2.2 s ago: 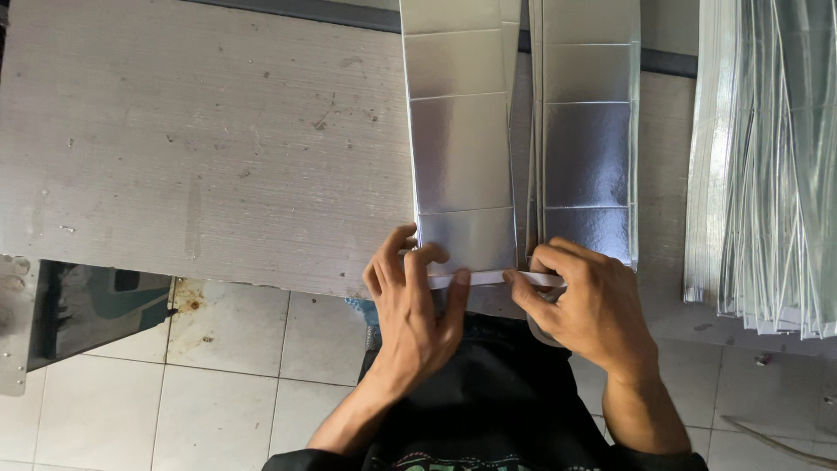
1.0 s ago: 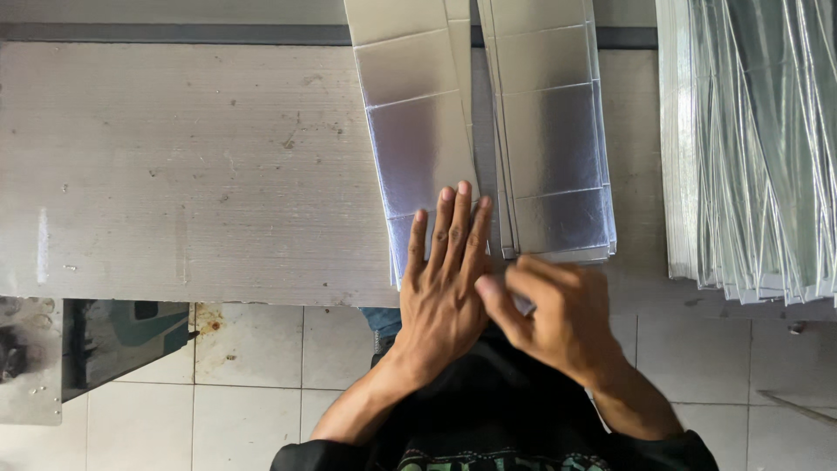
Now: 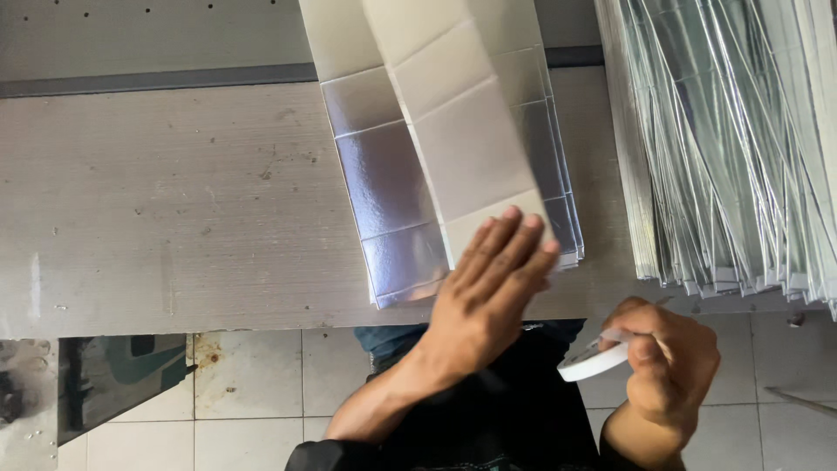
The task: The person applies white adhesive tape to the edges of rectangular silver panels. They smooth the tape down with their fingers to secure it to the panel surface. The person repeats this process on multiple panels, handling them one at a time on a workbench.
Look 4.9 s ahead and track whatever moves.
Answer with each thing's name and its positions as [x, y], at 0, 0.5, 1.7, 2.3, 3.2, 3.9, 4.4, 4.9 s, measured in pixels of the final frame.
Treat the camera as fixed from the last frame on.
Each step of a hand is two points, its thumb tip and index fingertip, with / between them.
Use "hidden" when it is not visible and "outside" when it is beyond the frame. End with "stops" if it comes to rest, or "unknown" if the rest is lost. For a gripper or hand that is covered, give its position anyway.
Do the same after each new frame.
white tape roll: [595, 360] [541, 347] [406, 335] [444, 326] [501, 311] [502, 320] [501, 322] [551, 370]
creased silver panel: [458, 111] [509, 121] stops
left hand: [545, 277]/[553, 246] [442, 299]/[464, 284] [358, 301]/[367, 279] [368, 301]/[376, 284] [375, 303]/[384, 284] [359, 305]/[370, 280] [450, 274]/[443, 214] [449, 270]/[446, 219]
right hand: [643, 347]/[611, 339] [562, 380]/[527, 268] [388, 297]/[396, 305] [439, 305]/[459, 283] [452, 280]/[493, 284] [455, 281]/[493, 287] [474, 267]/[484, 289] [546, 412]/[568, 380]

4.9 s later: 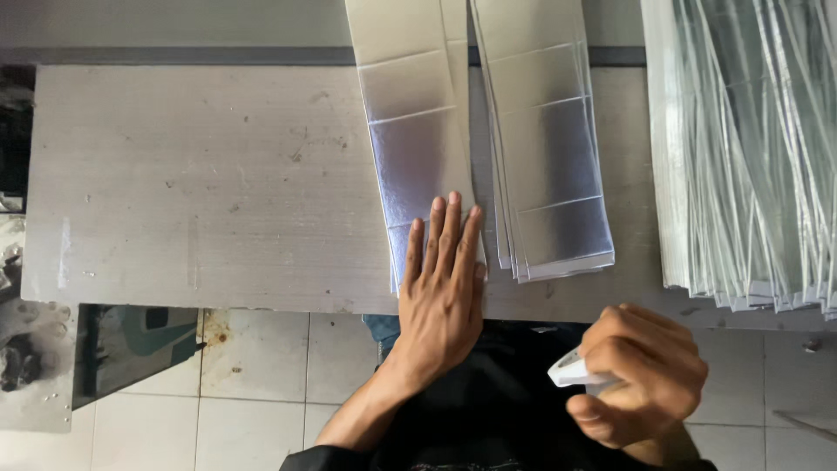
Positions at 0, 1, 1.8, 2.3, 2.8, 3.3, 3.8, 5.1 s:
white tape roll: [579, 369] [634, 397] [430, 329] [431, 327] [470, 321] [509, 315] stops
creased silver panel: [415, 128] [544, 117] stops
left hand: [475, 263]/[477, 211] [608, 290]/[631, 257] [377, 289]/[393, 275] [373, 287]/[392, 275] [389, 290]/[396, 274] [391, 287]/[398, 274] [396, 292]/[401, 272] [481, 270]/[480, 210]
right hand: [575, 409]/[593, 381] [664, 443]/[620, 344] [408, 286]/[420, 294] [412, 284]/[421, 293] [416, 292]/[433, 268] [470, 281]/[505, 285] [470, 278]/[504, 283] [497, 267]/[499, 283]

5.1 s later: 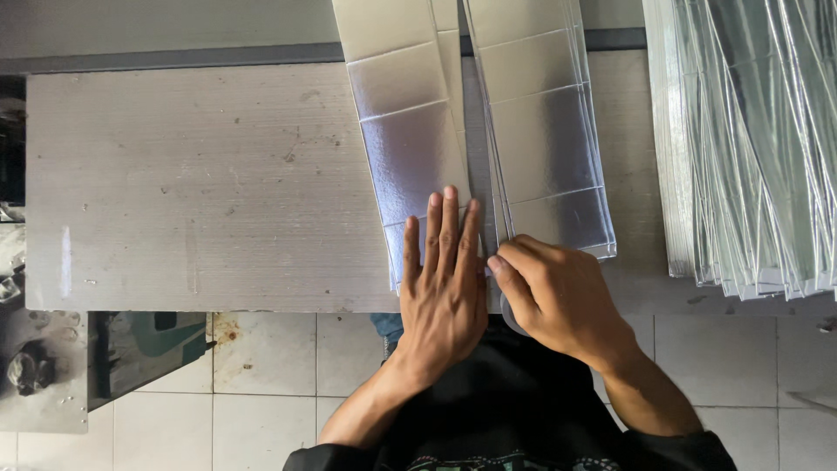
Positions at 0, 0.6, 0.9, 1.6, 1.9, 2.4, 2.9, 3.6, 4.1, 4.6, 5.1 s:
white tape roll: [515, 311] [556, 355] [591, 333] [574, 351] [524, 348] [588, 345] [617, 368] [531, 341] [449, 351] [437, 340] [437, 338]
creased silver panel: [407, 124] [423, 124] [418, 123] [416, 122] [415, 122] [415, 122] [576, 114] [549, 103] stops
left hand: [480, 265]/[476, 204] [481, 262]/[480, 211] [487, 283]/[470, 218] [471, 286]/[475, 232] [467, 287]/[473, 231] [462, 294]/[472, 249] [577, 269]/[615, 257] [413, 274]/[426, 258] [372, 282]/[387, 266] [368, 288]/[385, 266] [361, 293]/[385, 266]
right hand: [496, 261]/[499, 277] [571, 366]/[570, 391] [618, 296]/[608, 285] [541, 375]/[549, 270] [469, 352]/[485, 274] [628, 312]/[564, 253] [711, 367]/[607, 336] [524, 326]/[530, 337] [403, 291]/[420, 301] stops

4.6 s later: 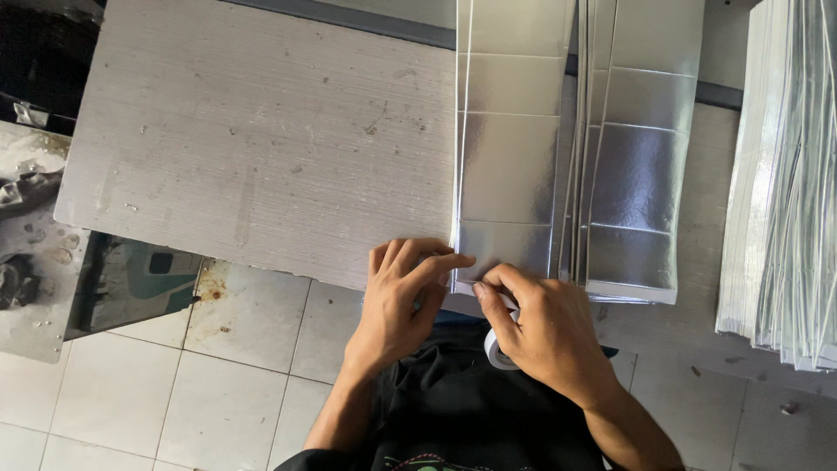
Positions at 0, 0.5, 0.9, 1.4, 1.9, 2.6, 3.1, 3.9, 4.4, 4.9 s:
white tape roll: [505, 345] [504, 343] [504, 344] [515, 349] [542, 364] [542, 361] [539, 359] [527, 357] [532, 355] [563, 361]
creased silver panel: [510, 128] [510, 128] [510, 128] [530, 123] [533, 139] [537, 133] stops
left hand: [441, 278]/[469, 261] [432, 282]/[469, 261] [445, 275]/[469, 260] [457, 290]/[473, 271] [466, 317]/[479, 278] [500, 349]/[507, 307] [507, 332]/[487, 301] [505, 327]/[480, 305] [496, 331]/[447, 310] [444, 260]/[434, 233]
right hand: [479, 288]/[489, 300] [481, 286]/[491, 300] [480, 287]/[490, 301] [499, 291]/[509, 306] [544, 313]/[546, 329] [539, 313]/[539, 323] [530, 323]/[534, 331] [524, 340]/[516, 339] [515, 333]/[523, 314] [570, 324]/[565, 328]

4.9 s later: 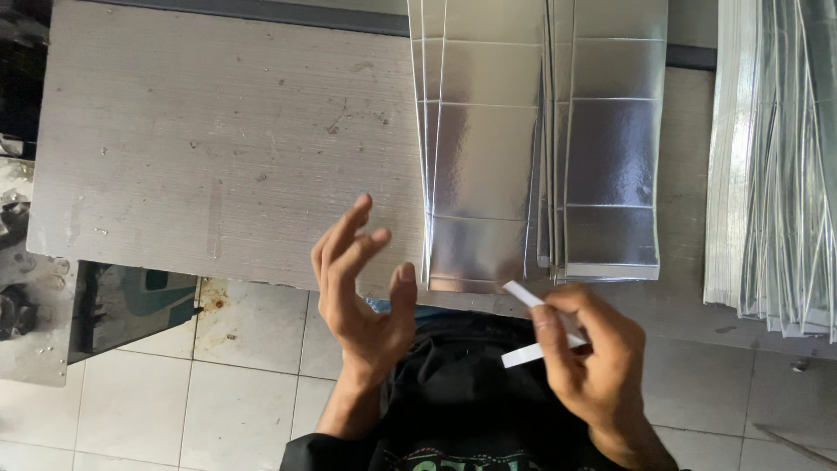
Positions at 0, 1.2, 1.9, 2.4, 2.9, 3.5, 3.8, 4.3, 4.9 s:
white tape roll: [536, 352] [534, 333] [498, 345] [498, 345] [521, 332] [546, 318] [547, 317] stops
creased silver panel: [487, 118] [455, 117] [463, 114] stops
left hand: [403, 262]/[386, 237] [445, 296]/[442, 248] [395, 295]/[437, 250] [432, 285]/[442, 248] [430, 284]/[442, 251] [431, 280]/[443, 250] [433, 281]/[445, 251] [476, 274]/[468, 249] [461, 266]/[455, 231]
right hand: [541, 314]/[538, 317] [521, 286]/[520, 297] [453, 280]/[465, 291] [451, 282]/[469, 300] [477, 298]/[497, 267] [512, 276]/[539, 284] [511, 275]/[539, 284] [510, 277]/[538, 281] [532, 270]/[533, 282]

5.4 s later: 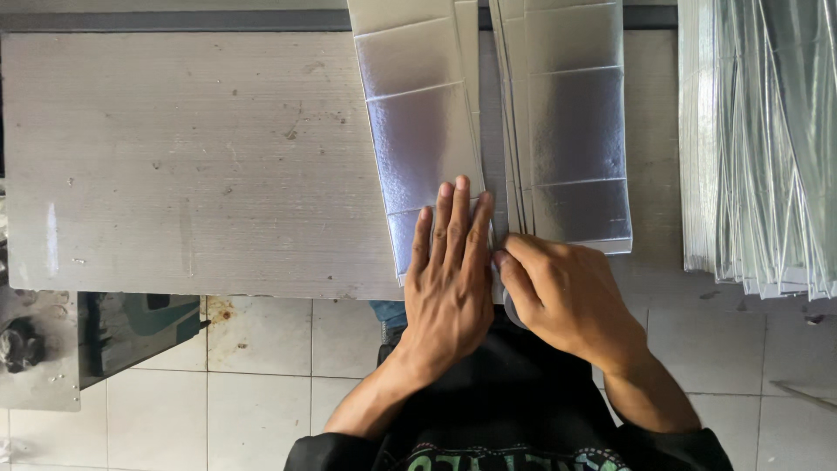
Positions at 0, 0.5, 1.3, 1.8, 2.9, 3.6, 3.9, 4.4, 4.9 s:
white tape roll: [518, 306] [615, 367] [598, 368] [579, 364] [465, 333] [526, 301] stops
creased silver panel: [417, 105] [417, 105] [540, 74] [570, 77] stops
left hand: [483, 256]/[487, 195] [481, 252]/[490, 197] [566, 256]/[603, 235] [498, 264]/[546, 246] [384, 278]/[399, 257] [393, 280]/[401, 260] [396, 279]/[403, 258] stops
right hand: [502, 258]/[509, 268] [581, 374]/[603, 336] [605, 377]/[600, 389] [582, 347]/[585, 362] [408, 272]/[428, 284] [419, 278]/[425, 264] [471, 280]/[495, 264] [486, 261]/[522, 271] [485, 261]/[522, 274]

